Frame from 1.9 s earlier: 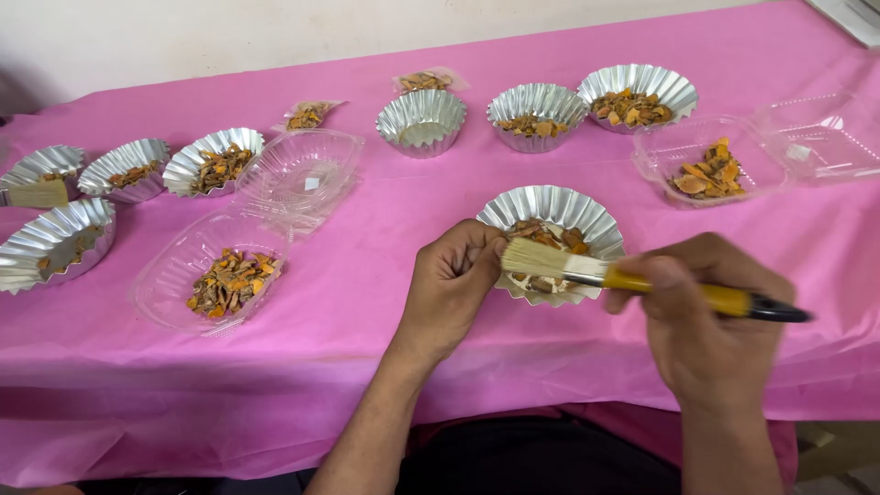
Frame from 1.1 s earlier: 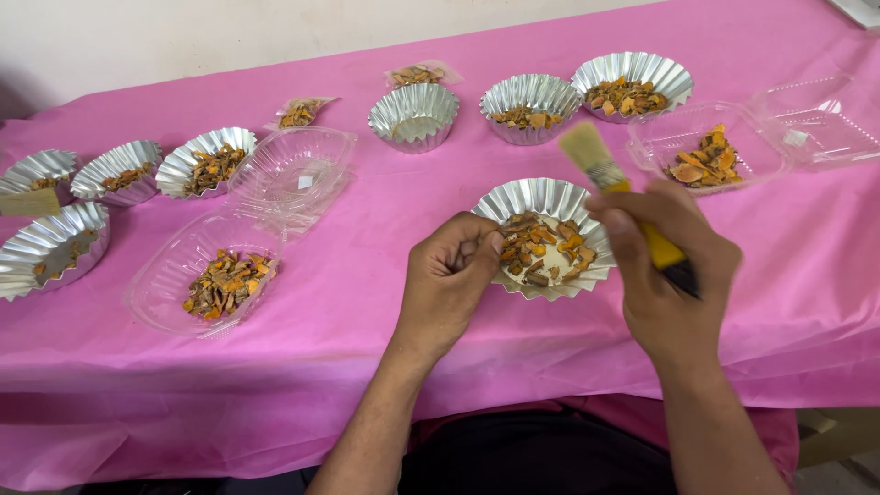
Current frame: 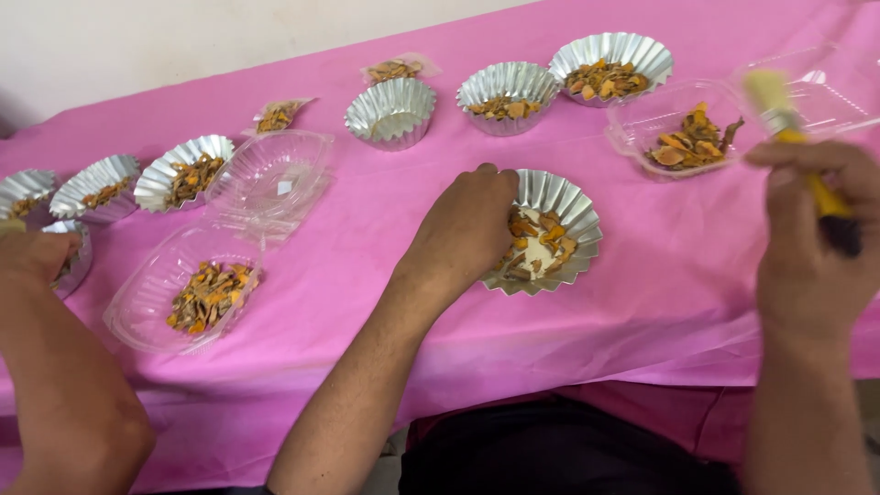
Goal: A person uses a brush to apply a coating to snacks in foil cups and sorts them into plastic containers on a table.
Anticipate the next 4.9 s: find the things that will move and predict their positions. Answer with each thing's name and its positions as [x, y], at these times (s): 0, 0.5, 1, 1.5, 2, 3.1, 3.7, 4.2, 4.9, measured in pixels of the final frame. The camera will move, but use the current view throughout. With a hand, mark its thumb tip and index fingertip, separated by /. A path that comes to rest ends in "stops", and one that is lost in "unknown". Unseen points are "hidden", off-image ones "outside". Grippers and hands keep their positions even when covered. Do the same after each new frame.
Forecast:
yellow-handled paintbrush: [804, 162] [725, 253] [575, 288] [614, 292] [586, 295] [613, 289] [555, 215] [549, 219] [559, 219]
small orange dried root slice: hidden [512, 207] [472, 223] [489, 216] [485, 218] [494, 221] [512, 232] [507, 248] [486, 242]
left hand: [476, 224]/[497, 226] [507, 210]/[510, 228] [467, 230]/[481, 231] [487, 223]/[502, 225] [482, 229]/[497, 221] [488, 231]/[505, 222] [501, 256]/[514, 244] [498, 250]/[519, 257] [484, 246]/[482, 274]
right hand: [782, 174]/[774, 169] [740, 240]/[731, 221] [589, 265]/[562, 280] [640, 281]/[617, 268] [593, 287]/[576, 287] [632, 284]/[616, 268] [524, 243]/[517, 230] [526, 240]/[518, 241] [516, 258]/[521, 228]

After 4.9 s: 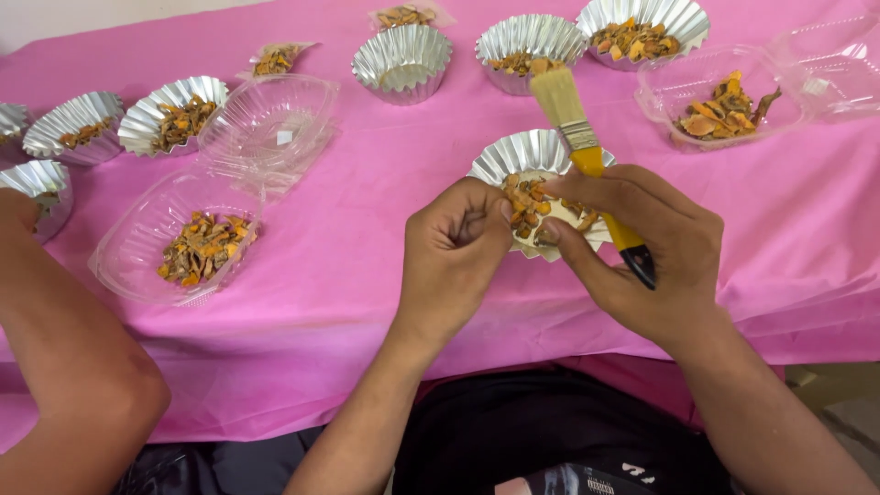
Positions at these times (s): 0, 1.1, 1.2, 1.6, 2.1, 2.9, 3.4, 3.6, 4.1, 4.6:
yellow-handled paintbrush: [597, 179] [585, 149] [583, 151] [586, 164] [596, 159] [626, 214] [656, 194] [627, 227] [644, 235] [643, 225]
small orange dried root slice: [512, 202] [551, 187] [546, 187] [542, 180] [551, 183] [512, 168] stops
left hand: [508, 207]/[505, 235] [547, 192]/[542, 210] [538, 186]/[537, 205] [530, 178]/[528, 199] [543, 182]/[538, 208] [503, 163]/[513, 187] [504, 164]/[513, 195] [506, 164]/[507, 200] [505, 166]/[484, 218] [504, 163]/[495, 206]
right hand: [543, 220]/[553, 187] [556, 189]/[553, 178] [550, 187]/[548, 181] [545, 192]/[543, 181] [566, 176]/[554, 185] [622, 201]/[605, 199] [659, 181]/[647, 168] [625, 225]/[612, 217] [647, 238]/[634, 221] [631, 233]/[616, 220]

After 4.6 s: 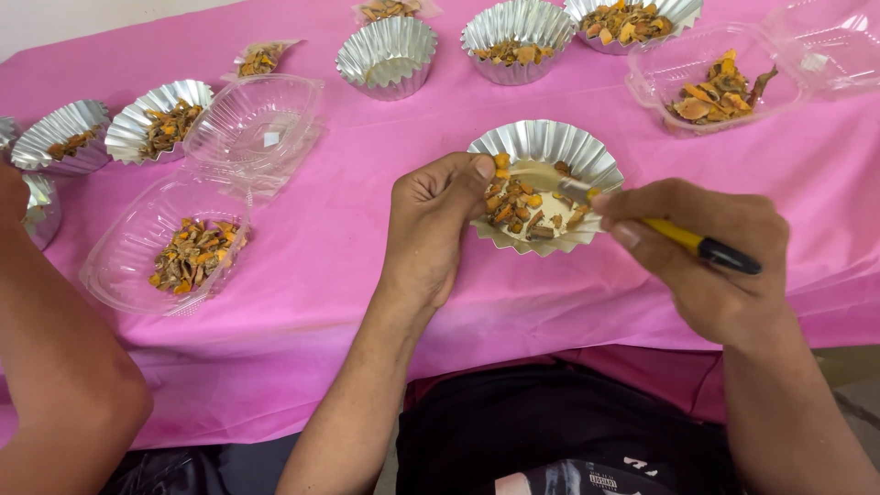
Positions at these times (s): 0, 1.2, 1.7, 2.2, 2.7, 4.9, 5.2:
yellow-handled paintbrush: [635, 217] [648, 229] [639, 251] [601, 254] [593, 261] [839, 51] [839, 69]
small orange dried root slice: [500, 162] [505, 171] [507, 174] [499, 171] [495, 180] [695, 58] [695, 58]
left hand: [490, 159]/[483, 204] [496, 172]/[499, 204] [493, 176]/[504, 207] [487, 176]/[500, 206] [487, 179]/[496, 215] outside [500, 291]/[528, 277]
right hand: [623, 226]/[608, 213] [647, 227]/[643, 209] [636, 228]/[619, 222] [594, 253]/[579, 246] [587, 258]/[572, 249] [786, 92]/[769, 79] [794, 104]/[780, 94]

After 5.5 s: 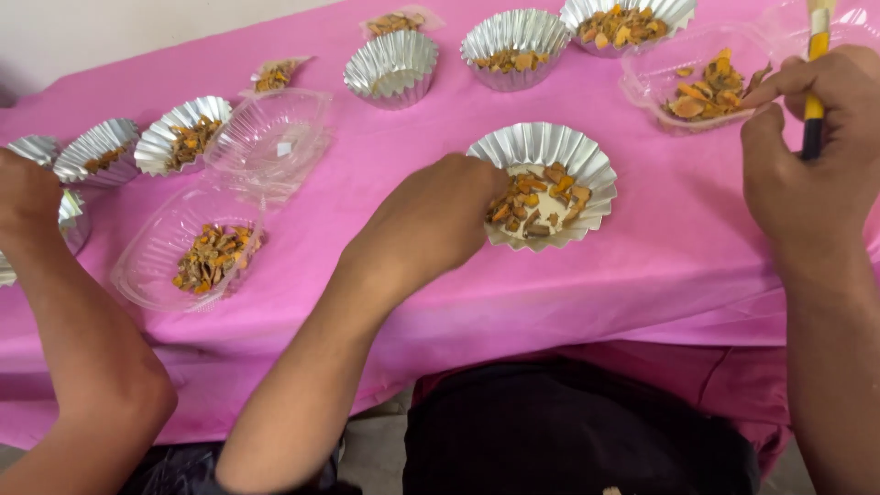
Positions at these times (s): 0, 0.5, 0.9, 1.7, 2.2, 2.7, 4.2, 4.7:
yellow-handled paintbrush: [817, 74] [815, 62] [748, 169] [649, 217] [619, 211] [657, 207] [561, 140] [558, 125]
oval orange dried root slice: hidden hidden [507, 172] [505, 149] [515, 149] [511, 145] [514, 148] [520, 161]
left hand: [446, 215]/[468, 224] [475, 210]/[485, 213] [509, 167]/[520, 180] [503, 154]/[504, 163] [511, 148]/[514, 157] [507, 149]/[511, 156] [509, 150]/[515, 158] [511, 152]/[527, 161]
right hand: [773, 103]/[757, 102] [780, 110]/[757, 102] [770, 161]/[759, 140] [653, 220]/[624, 213] [637, 225]/[606, 218] [656, 219]/[635, 195] [521, 164]/[528, 145] [553, 144]/[538, 152]

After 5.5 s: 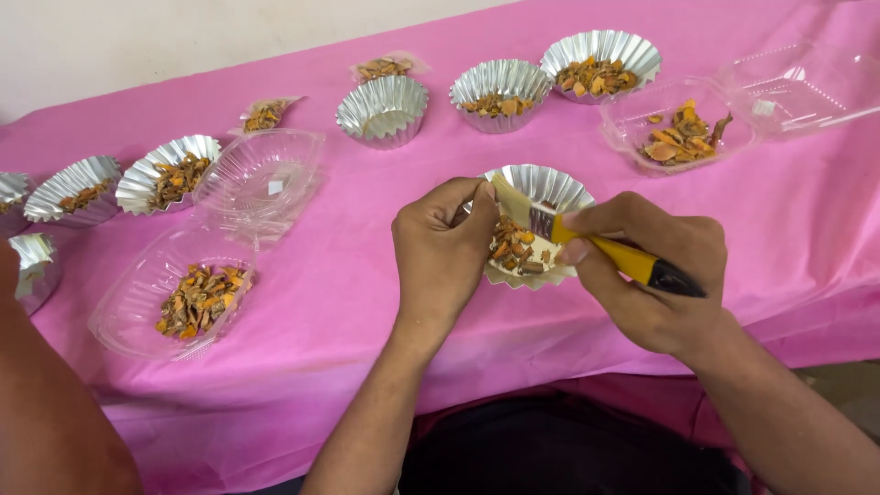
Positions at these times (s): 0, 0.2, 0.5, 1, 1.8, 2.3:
yellow-handled paintbrush: [594, 241] [635, 227] [617, 246] [598, 270] [618, 252] [591, 269]
left hand: [488, 187]/[503, 210] [491, 186]/[514, 191] [482, 187]/[499, 190] [480, 190]/[498, 196] [483, 197]/[503, 202] [482, 202]/[498, 217]
right hand: [581, 236]/[578, 228] [607, 222]/[614, 206] [593, 234]/[593, 221] [583, 255]/[572, 250] [605, 238]/[596, 224] [581, 254]/[570, 250]

